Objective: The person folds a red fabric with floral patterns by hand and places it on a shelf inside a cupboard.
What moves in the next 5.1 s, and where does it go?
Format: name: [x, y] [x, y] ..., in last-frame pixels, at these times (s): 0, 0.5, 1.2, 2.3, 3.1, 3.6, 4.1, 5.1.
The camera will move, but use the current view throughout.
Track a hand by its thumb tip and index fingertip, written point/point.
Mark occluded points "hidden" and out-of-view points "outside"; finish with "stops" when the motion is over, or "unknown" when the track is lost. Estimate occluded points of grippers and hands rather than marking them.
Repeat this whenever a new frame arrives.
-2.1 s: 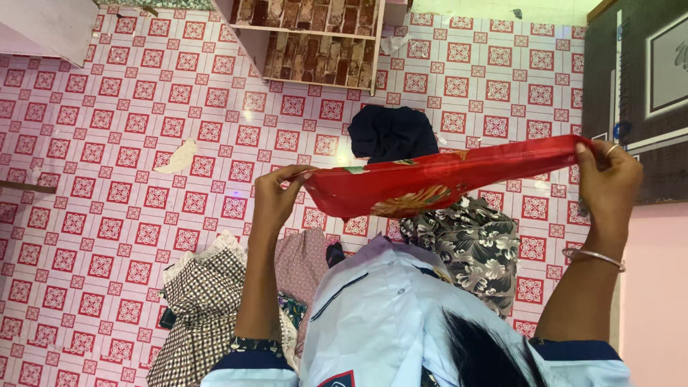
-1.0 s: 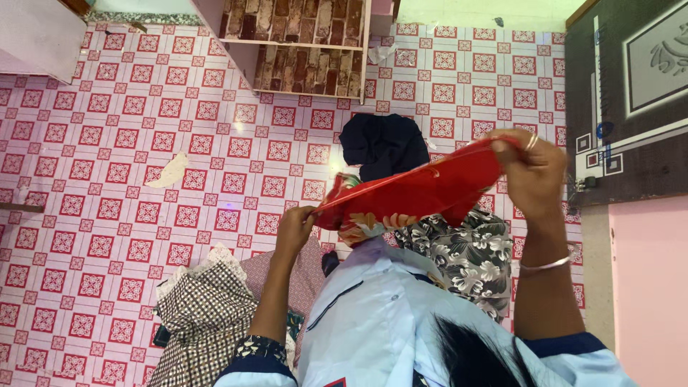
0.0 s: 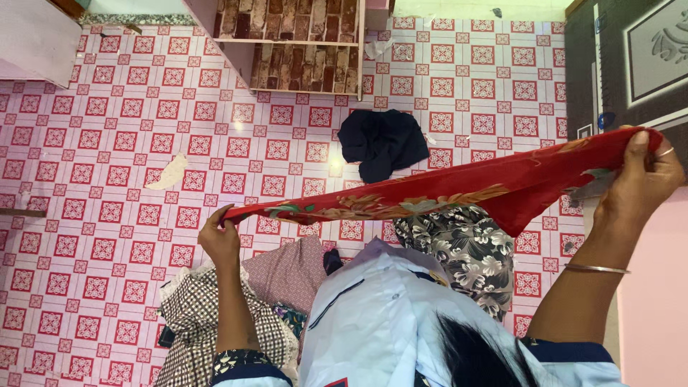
red floral fabric: [451, 190] [389, 221] [383, 200] [312, 198] [384, 199] [381, 191] [380, 185] [371, 191]
left hand: [227, 220]/[229, 205] [389, 183]/[388, 171] [375, 159]/[373, 161] [125, 177]/[149, 176] [360, 172]/[360, 171] [374, 179]/[376, 178] [376, 178]/[381, 180] [321, 158]/[329, 150]
right hand: [634, 141]/[628, 137] [394, 190]/[390, 163] [383, 194]/[375, 190] [525, 190]/[527, 183] [396, 174]/[399, 173] [383, 186]/[387, 185] [377, 194]/[379, 188] [427, 174]/[420, 171]

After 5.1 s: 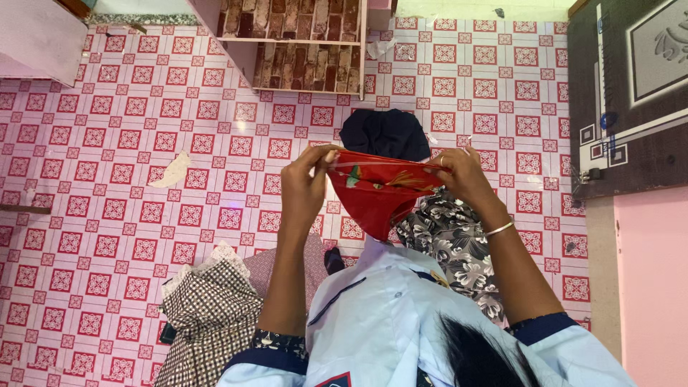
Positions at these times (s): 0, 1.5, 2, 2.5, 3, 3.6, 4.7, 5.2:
red floral fabric: [380, 189] [363, 178] [390, 181] [387, 179] [425, 188] [437, 198] [345, 200] [386, 188]
left hand: [332, 156]/[339, 148] [287, 157]/[291, 154] [277, 167]/[284, 165] [278, 177]/[285, 178] [412, 179]/[403, 149] [421, 158]/[418, 160] [224, 189]/[230, 195] [228, 193]/[239, 194]
right hand: [435, 173]/[428, 169] [446, 181]/[446, 175] [455, 155]/[460, 147] [472, 141]/[476, 135] [446, 169]/[441, 158] [435, 179]/[431, 171] [471, 172]/[469, 165] [542, 142]/[541, 141]

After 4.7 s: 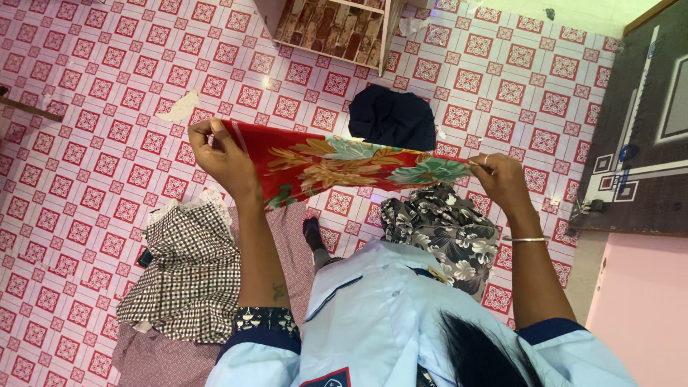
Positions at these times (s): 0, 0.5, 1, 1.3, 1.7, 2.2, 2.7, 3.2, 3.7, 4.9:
red floral fabric: [333, 163] [375, 160] [386, 165] [405, 185] [403, 190] [415, 184] [409, 167] [372, 174] [389, 158] [376, 168]
left hand: [212, 120]/[218, 128] [217, 126]/[229, 130] [243, 106]/[241, 105] [382, 163]/[383, 133] [378, 174]/[380, 171] [322, 182]/[331, 170] [261, 151]/[261, 145] [275, 118]/[279, 121] [378, 153]/[379, 147] [370, 148]/[375, 141]
right hand: [470, 168]/[470, 161] [548, 153]/[548, 152] [551, 150]/[540, 150] [401, 162]/[403, 154] [403, 167]/[404, 158] [475, 160]/[476, 152] [595, 152]/[592, 151] [500, 145]/[501, 155] [386, 154]/[390, 148] [387, 167]/[390, 143]

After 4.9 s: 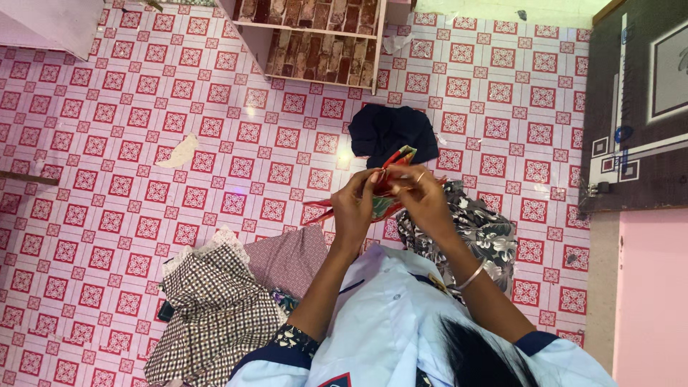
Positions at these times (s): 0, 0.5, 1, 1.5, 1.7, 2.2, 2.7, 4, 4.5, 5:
red floral fabric: [384, 193] [389, 173] [368, 177] [399, 200] [404, 197] [357, 180] [342, 174] [320, 166] [367, 189] [393, 188]
left hand: [376, 176]/[379, 168] [322, 160]/[328, 156] [299, 154]/[307, 156] [404, 177]/[398, 150] [400, 169]/[401, 161] [332, 131]/[330, 128] [246, 126]/[251, 129] [269, 123]/[273, 126] [364, 151]/[361, 148] [368, 184]/[360, 175]
right hand: [395, 190]/[393, 167] [438, 158]/[443, 148] [429, 169]/[436, 159] [406, 175]/[409, 152] [403, 175]/[409, 132] [418, 189]/[410, 155] [437, 182]/[442, 171] [464, 174]/[468, 170] [369, 161]/[364, 138] [430, 158]/[424, 152]

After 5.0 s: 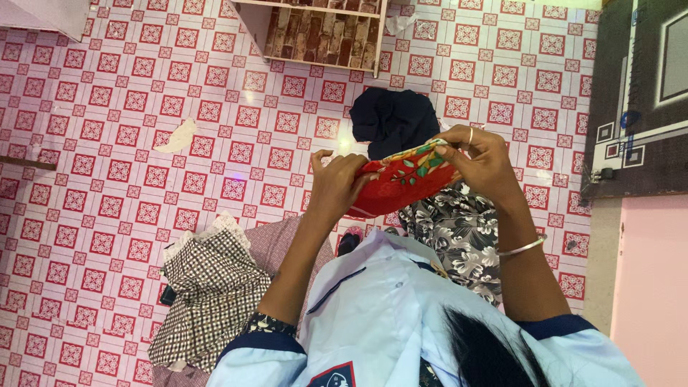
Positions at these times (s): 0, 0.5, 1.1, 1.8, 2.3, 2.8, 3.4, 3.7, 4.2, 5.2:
red floral fabric: [400, 181] [408, 171] [440, 174] [401, 175] [387, 186] [379, 180] [385, 173] [389, 190] [404, 173] [413, 175]
left hand: [375, 175]/[367, 166] [343, 173]/[343, 163] [386, 213]/[385, 204] [363, 171]/[360, 164] [378, 175]/[381, 167] [360, 157]/[365, 149] [375, 159]/[378, 150] [380, 155]/[358, 122] [384, 189]/[387, 165] [325, 174]/[330, 174]
right hand: [440, 150]/[434, 144] [484, 143]/[483, 135] [486, 148]/[482, 140] [491, 170]/[488, 161] [392, 181]/[388, 164] [408, 175]/[405, 164] [448, 168]/[450, 135] [381, 173]/[374, 148] [419, 159]/[416, 148] [520, 136]/[525, 130]

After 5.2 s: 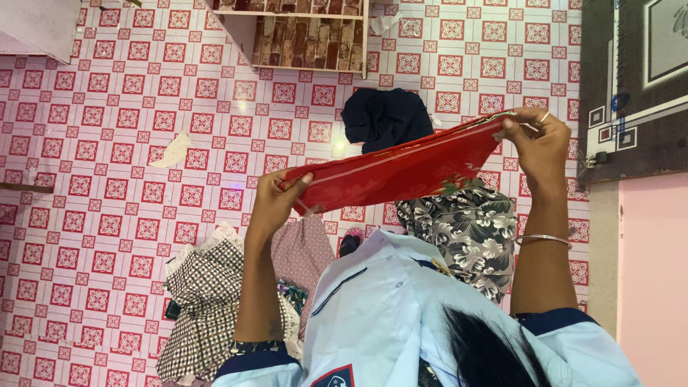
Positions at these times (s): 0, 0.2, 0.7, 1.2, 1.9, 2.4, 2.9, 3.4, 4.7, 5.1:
red floral fabric: [398, 170] [385, 180] [363, 198] [382, 178] [374, 189] [388, 190] [379, 195] [394, 165] [292, 163] [303, 173]
left hand: [310, 176]/[315, 176] [340, 181]/[344, 172] [369, 188]/[368, 166] [337, 188]/[335, 178] [369, 181]/[377, 170] [361, 179]/[342, 144] [367, 196]/[370, 184] [305, 198]/[314, 183] [227, 135]/[229, 123] [303, 151]/[304, 135]
right hand: [502, 123]/[506, 116] [457, 154]/[468, 124] [368, 184]/[356, 164] [416, 165]/[407, 154] [387, 196]/[379, 160] [401, 184]/[388, 167] [372, 188]/[366, 174] [463, 137]/[456, 129] [445, 170]/[446, 168] [339, 170]/[332, 132]

